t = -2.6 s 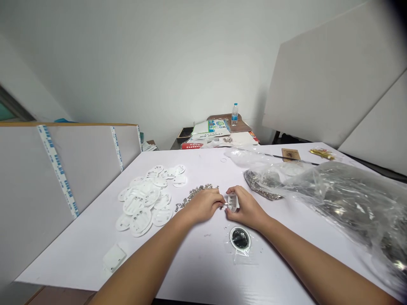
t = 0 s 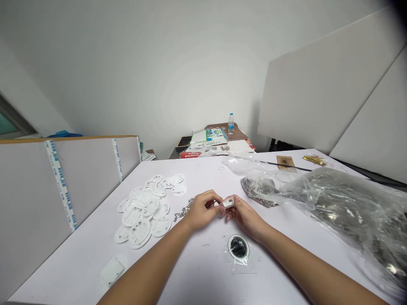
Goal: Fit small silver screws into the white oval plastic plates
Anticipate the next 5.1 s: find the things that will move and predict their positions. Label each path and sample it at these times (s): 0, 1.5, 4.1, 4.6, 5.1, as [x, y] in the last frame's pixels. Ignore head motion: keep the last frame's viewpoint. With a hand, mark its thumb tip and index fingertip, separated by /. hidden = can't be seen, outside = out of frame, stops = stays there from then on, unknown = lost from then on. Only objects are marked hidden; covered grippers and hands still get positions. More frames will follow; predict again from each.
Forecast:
white oval plastic plate: [179, 190] [179, 190] hidden [188, 187] [221, 202]
left hand: [227, 208]/[222, 206] [226, 206]/[224, 203] [182, 193]/[181, 191] [193, 188]/[188, 186] [214, 197]/[221, 193]
right hand: [235, 196]/[224, 205] [231, 200]/[231, 211] unknown

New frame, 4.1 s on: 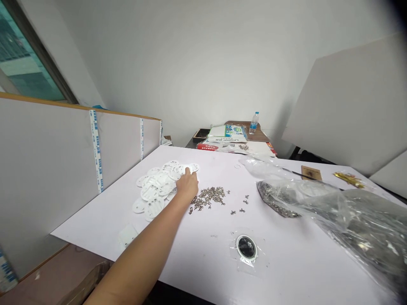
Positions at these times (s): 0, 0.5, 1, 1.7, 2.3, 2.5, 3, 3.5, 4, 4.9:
white oval plastic plate: hidden [205, 176] [241, 197] [256, 198] [248, 202] [248, 206] [250, 202] [245, 199] stops
left hand: [195, 181]/[194, 179] [208, 178]/[203, 176] [229, 192]/[237, 189] [221, 197]/[222, 196] [229, 190]/[228, 189] [232, 191]/[231, 190] [235, 194]/[232, 194] stops

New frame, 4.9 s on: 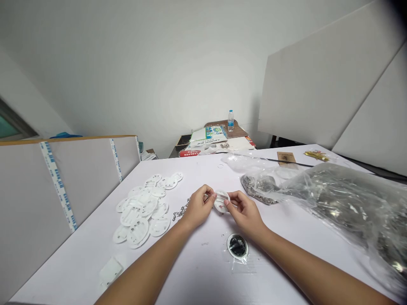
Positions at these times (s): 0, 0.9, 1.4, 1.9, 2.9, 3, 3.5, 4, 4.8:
white oval plastic plate: [221, 202] [223, 202] [230, 206] stops
thin dark screwdriver: hidden hidden [211, 193] [222, 206] [221, 203] [221, 203] [223, 204] [222, 206] [223, 207]
left hand: [216, 195]/[214, 197] [218, 197]/[214, 200] [213, 196]/[218, 197] [218, 207]/[225, 205] [214, 205]/[223, 204] [214, 206]/[223, 205] [213, 208]/[223, 208] stops
right hand: [225, 202]/[225, 199] [221, 214]/[222, 191] [225, 219]/[226, 194] [228, 217]/[226, 200] stops

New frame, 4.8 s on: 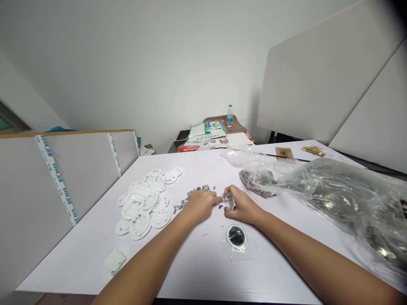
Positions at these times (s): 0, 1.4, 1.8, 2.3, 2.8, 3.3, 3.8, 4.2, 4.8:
white oval plastic plate: [229, 201] [229, 202] [228, 200] [233, 190] [225, 192] [224, 193] [226, 193] [233, 187] [231, 190]
thin dark screwdriver: [222, 201] [222, 200] [220, 197] [218, 193] [212, 190] [210, 189] [214, 194] [207, 197] [198, 200]
left hand: [212, 202]/[222, 204] [210, 203]/[216, 205] [213, 201]/[221, 199] [222, 198]/[225, 191] [222, 196]/[219, 195] [222, 198]/[216, 198] [222, 198]/[222, 193] [204, 191]/[207, 193] [198, 211]/[198, 206]
right hand: [228, 209]/[225, 197] [227, 210]/[225, 197] [227, 207]/[225, 194] [224, 192]/[229, 187] [227, 189]/[222, 196] [226, 190]/[222, 198] [231, 185]/[228, 193] [230, 190]/[234, 182] [227, 196]/[231, 185]

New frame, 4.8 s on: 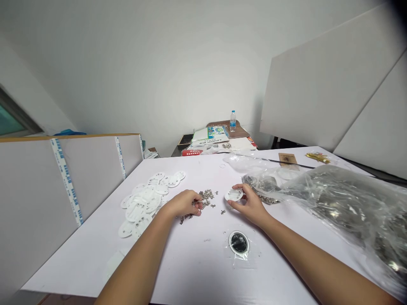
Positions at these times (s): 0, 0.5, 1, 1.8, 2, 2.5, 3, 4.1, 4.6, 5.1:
white oval plastic plate: [234, 195] [233, 195] [234, 195] [227, 203] [227, 204] [227, 204] [227, 205] [227, 205] [227, 207] [227, 211]
thin dark screwdriver: [201, 204] [205, 206] [210, 206] [217, 194] [218, 196] [216, 200] [217, 199] [216, 197] [215, 197] [210, 197]
left hand: [200, 215]/[201, 210] [198, 211]/[201, 213] [205, 209]/[207, 210] [220, 197]/[220, 199] [221, 198]/[221, 200] [219, 202]/[219, 203] [223, 204]/[220, 205] [222, 203]/[219, 205] [223, 207]/[218, 205] [218, 212]/[215, 212]
right hand: [230, 201]/[234, 190] [230, 201]/[233, 191] [230, 201]/[233, 191] [225, 213]/[224, 198] [225, 212]/[224, 198] [226, 212]/[225, 197] [225, 213]/[223, 198] [225, 214]/[224, 198] [224, 218]/[225, 200] [224, 227]/[224, 204]

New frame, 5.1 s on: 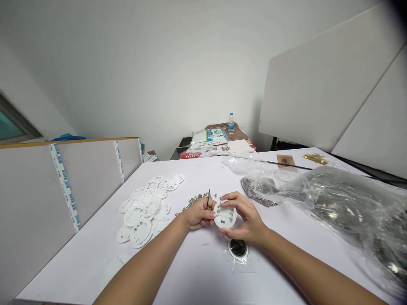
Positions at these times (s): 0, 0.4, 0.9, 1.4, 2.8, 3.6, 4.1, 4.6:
white oval plastic plate: [225, 214] [225, 214] [228, 208] [229, 209] [229, 208] [229, 208] [227, 201] [226, 203]
thin dark screwdriver: [208, 200] [208, 199] [214, 200] [220, 211] [220, 210] [221, 211] [213, 203] [211, 204]
left hand: [217, 215]/[214, 215] [219, 215]/[216, 213] [216, 203]/[219, 201] [217, 211]/[224, 212] [220, 210]/[221, 215] [219, 210]/[222, 215] [224, 204]/[222, 202] [223, 206]/[219, 204]
right hand: [222, 230]/[222, 207] [221, 229]/[222, 206] [229, 219]/[223, 198] [230, 219]/[221, 199] [229, 220]/[221, 199] [228, 221]/[222, 200] [229, 197]/[228, 198] [229, 196]/[225, 207]

